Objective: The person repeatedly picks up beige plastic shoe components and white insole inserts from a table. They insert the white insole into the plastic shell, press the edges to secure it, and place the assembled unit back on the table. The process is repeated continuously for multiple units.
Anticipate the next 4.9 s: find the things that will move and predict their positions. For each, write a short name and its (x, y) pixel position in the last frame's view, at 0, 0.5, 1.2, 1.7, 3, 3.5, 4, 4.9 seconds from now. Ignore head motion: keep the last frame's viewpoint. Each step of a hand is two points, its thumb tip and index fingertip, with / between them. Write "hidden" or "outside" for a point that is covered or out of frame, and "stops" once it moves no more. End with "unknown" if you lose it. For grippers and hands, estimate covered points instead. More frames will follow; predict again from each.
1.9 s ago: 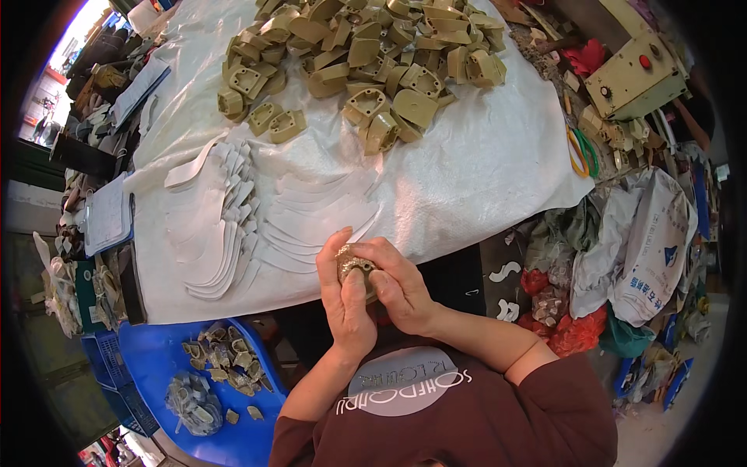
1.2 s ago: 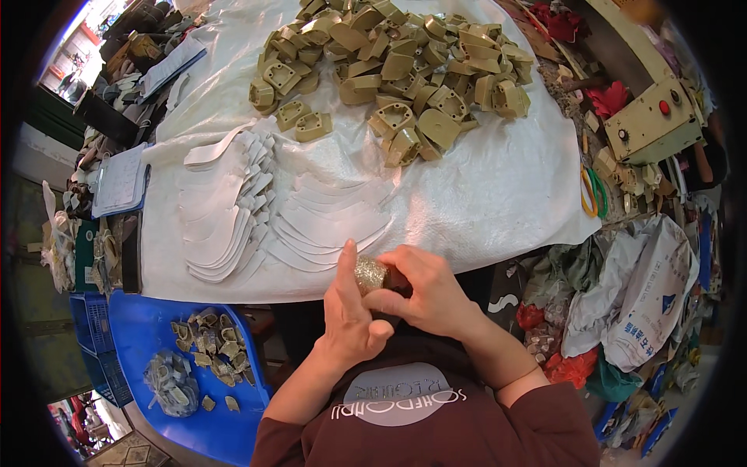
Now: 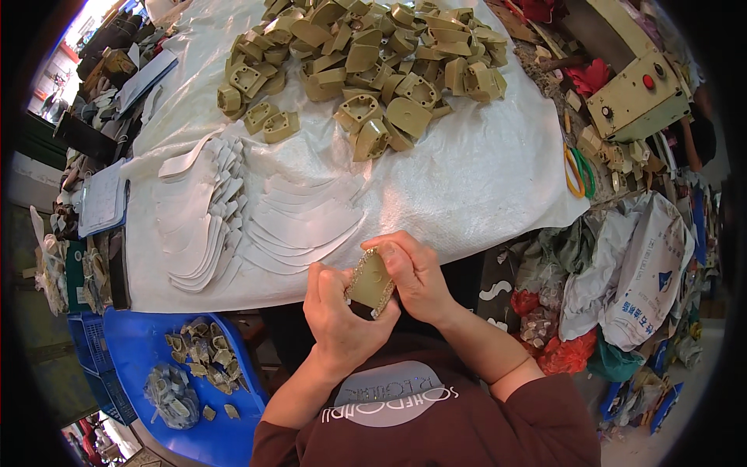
beige heel with gold glitter wrap: (370, 283) (354, 278) hidden hidden hidden hidden hidden hidden
beige plastic heel: hidden hidden hidden hidden (486, 156) (476, 185) (467, 214) (361, 279)
beige plastic heel: hidden hidden hidden hidden (466, 130) (439, 164) stops
curved white strip with glitter face: hidden hidden (301, 224) (363, 158) (320, 259) (344, 255) (330, 247) (318, 271)
left hand: (383, 293)/(352, 284) (364, 286)/(330, 288) (201, 327)/(177, 322) (323, 260)/(317, 228) (317, 262)/(342, 243) (327, 256)/(353, 241) (316, 248)/(339, 225) (327, 276)/(347, 247)
right hand: (384, 250)/(363, 246) (352, 290)/(348, 241) (330, 235)/(326, 230) (389, 182)/(391, 174) (467, 159)/(484, 137) (480, 197)/(474, 167) (471, 227)/(471, 200) (368, 269)/(374, 265)

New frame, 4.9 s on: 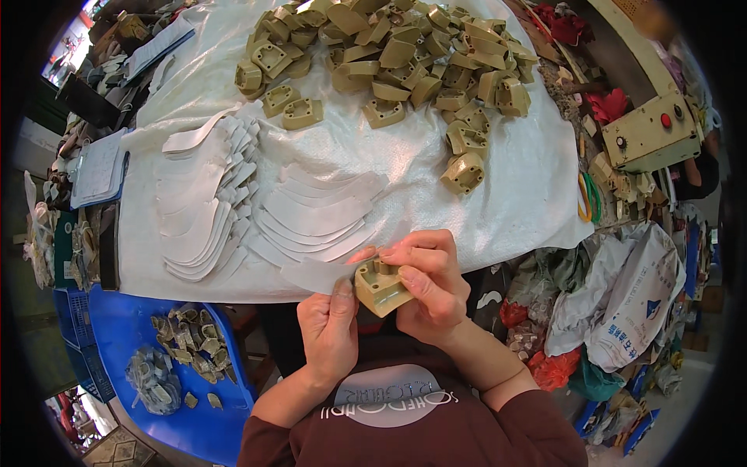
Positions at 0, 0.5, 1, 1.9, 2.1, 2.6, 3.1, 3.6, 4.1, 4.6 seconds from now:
beige plastic heel: (382, 287) (364, 265) (377, 268) (363, 286) (378, 296) (380, 275) (385, 284) (373, 272) (376, 273) (378, 290)
curved white strip with glitter face: (333, 273) (343, 264) (362, 272) (379, 250) (396, 271) (393, 268) (390, 290) (385, 274) (389, 277) (361, 287)
left hand: (344, 280)/(364, 250) (336, 275)/(339, 257) (355, 272)/(354, 256) (360, 298)/(352, 302) (370, 314)/(368, 314) (376, 292)/(377, 293) (384, 292)/(372, 298) (375, 278)/(368, 270) (377, 289)/(366, 283) (365, 283)/(366, 231)
right hand: (386, 276)/(401, 276) (386, 283)/(376, 268) (383, 280)/(378, 262) (405, 269)/(390, 256) (429, 260)/(399, 263) (408, 282)/(383, 262) (388, 276)/(375, 237) (381, 273)/(388, 259) (399, 290)/(393, 246) (377, 317)/(379, 254)

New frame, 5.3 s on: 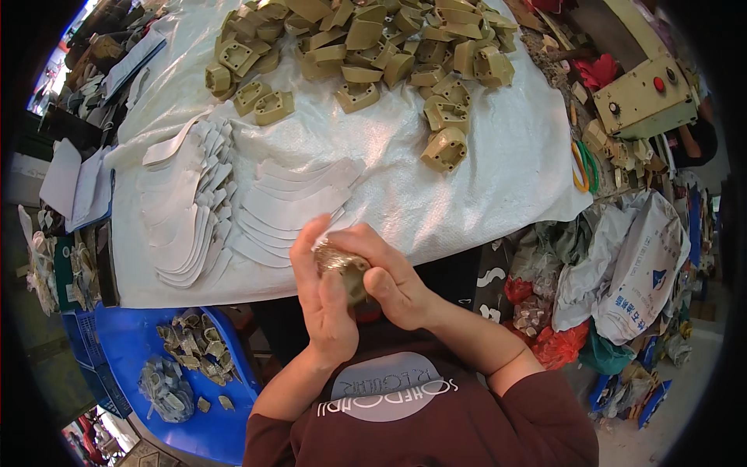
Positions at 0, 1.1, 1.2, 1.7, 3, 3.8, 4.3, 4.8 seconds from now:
beige plastic heel: (345, 274) (357, 278) (355, 272) (365, 267) hidden hidden hidden hidden
beige plastic heel: (444, 151) (444, 151) (444, 151) (444, 151) (444, 151) (444, 151) (454, 163) (428, 202)
curved white strip with glitter face: (334, 259) (355, 292) (356, 286) (376, 280) hidden hidden hidden hidden
curved white strip with glitter face: hidden hidden hidden hidden (283, 207) (312, 246) (304, 242) (307, 242)
left hand: (320, 270)/(307, 214) (356, 288)/(347, 244) (357, 284)/(348, 242) (377, 264)/(348, 251) (201, 314)/(178, 302) (291, 244)/(315, 219) (290, 240)/(322, 221) (292, 244)/(315, 216)
right hand: (357, 280)/(331, 250) (367, 243)/(358, 246) (365, 250)/(362, 249) (375, 236)/(358, 232) (323, 213)/(322, 213) (400, 222)/(394, 208) (456, 179)/(457, 146) (432, 223)/(414, 194)

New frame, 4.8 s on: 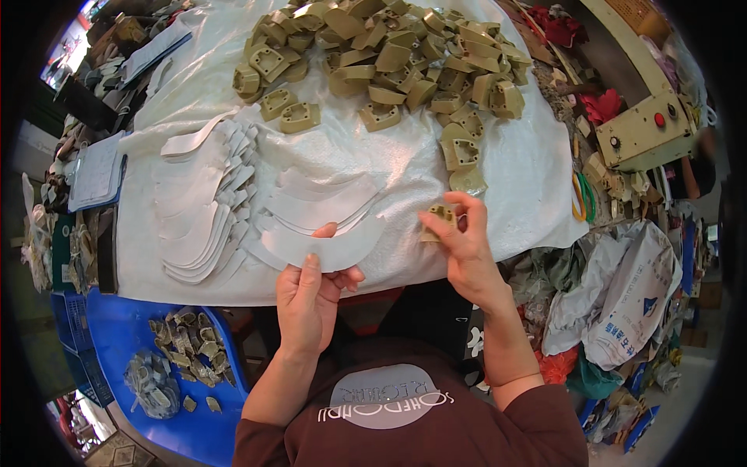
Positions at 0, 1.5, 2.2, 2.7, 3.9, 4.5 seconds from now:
beige plastic heel: (439, 223) (355, 266) (373, 288) (359, 290) (360, 284) (372, 288)
curved white strip with glitter face: (323, 251) (333, 269) (358, 294) (359, 306) (377, 279) (377, 295)
left hand: (309, 252)/(331, 227) (325, 276)/(330, 261) (361, 291)/(357, 282) (367, 300)/(352, 295) (362, 299)/(360, 302) (369, 295)/(362, 297)
right hand: (439, 243)/(427, 214) (375, 286)/(363, 269) (373, 298)/(366, 278) (366, 296)/(358, 280) (390, 287)/(366, 271) (376, 281)/(362, 242)

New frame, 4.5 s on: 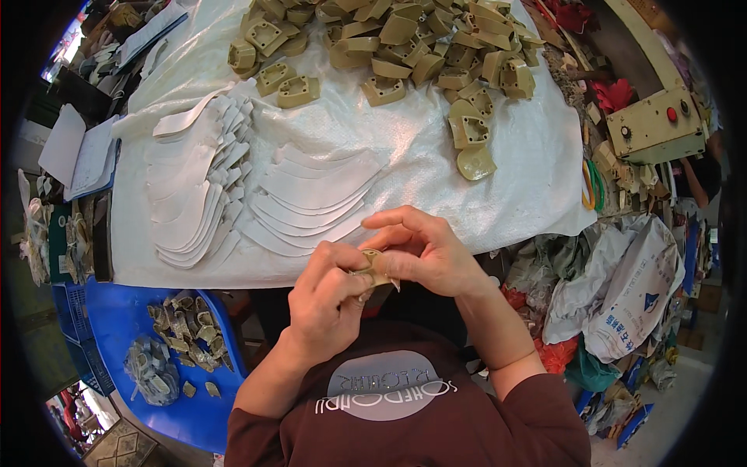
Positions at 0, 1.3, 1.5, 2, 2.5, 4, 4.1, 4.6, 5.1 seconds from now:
beige plastic heel: (373, 272) (386, 255) (372, 274) (380, 298) (345, 258) (372, 266) (371, 263) (310, 272) hidden
curved white strip with glitter face: (379, 279) (367, 254) (351, 270) (364, 289) (336, 241) (368, 242) (367, 239) (318, 253) hidden
left hand: (371, 279)/(363, 282) (381, 316)/(365, 267) (353, 279)/(360, 215) (340, 287)/(352, 211) (335, 255)/(321, 208) (389, 272)/(356, 251) (388, 265)/(355, 250) (322, 277)/(285, 257) (187, 307)/(163, 299)
right hand: (379, 264)/(364, 222) (390, 291)/(388, 208) (375, 306)/(373, 224) (361, 265)/(355, 268) (371, 273)/(342, 227) (389, 240)/(368, 233) (385, 237)/(366, 229) (336, 263)/(330, 228) (351, 192)/(339, 188)

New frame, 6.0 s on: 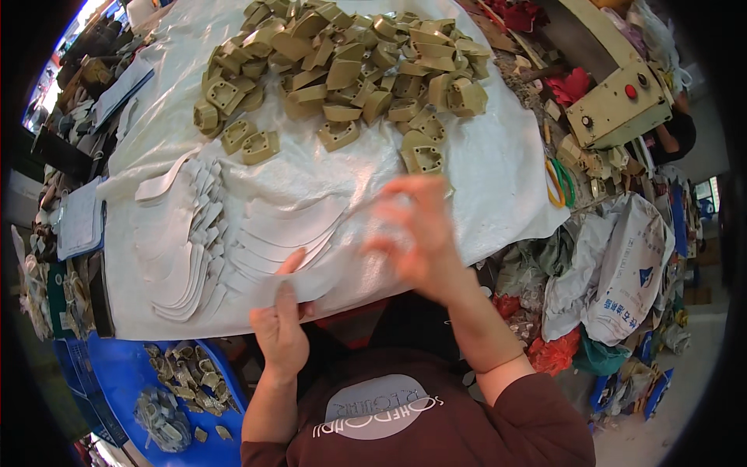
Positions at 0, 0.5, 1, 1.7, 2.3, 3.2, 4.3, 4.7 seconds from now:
beige plastic heel: (424, 159) (450, 156) (415, 193) (381, 272) (334, 317) (335, 285) (340, 302) (322, 314)
glossy beige plastic heel: (444, 183) (450, 180) (444, 188) (432, 204) stops
curved white strip with glitter face: (298, 286) (303, 284) (303, 287) (288, 285) (297, 301) (315, 289) (329, 301) (346, 279)
left hand: (284, 283)/(297, 254) (287, 284)/(309, 257) (303, 281)/(330, 262) (287, 280)/(311, 258) (298, 301)/(324, 271) (300, 302)/(307, 288) (344, 309)/(336, 309) (329, 324)/(316, 330)
right hand: (363, 247)/(374, 216) (456, 164)/(464, 146) (425, 201)/(417, 181) (386, 285)/(385, 243) (344, 306)/(342, 306) (362, 299)/(343, 291) (352, 314)/(346, 303) (367, 286)/(355, 277)

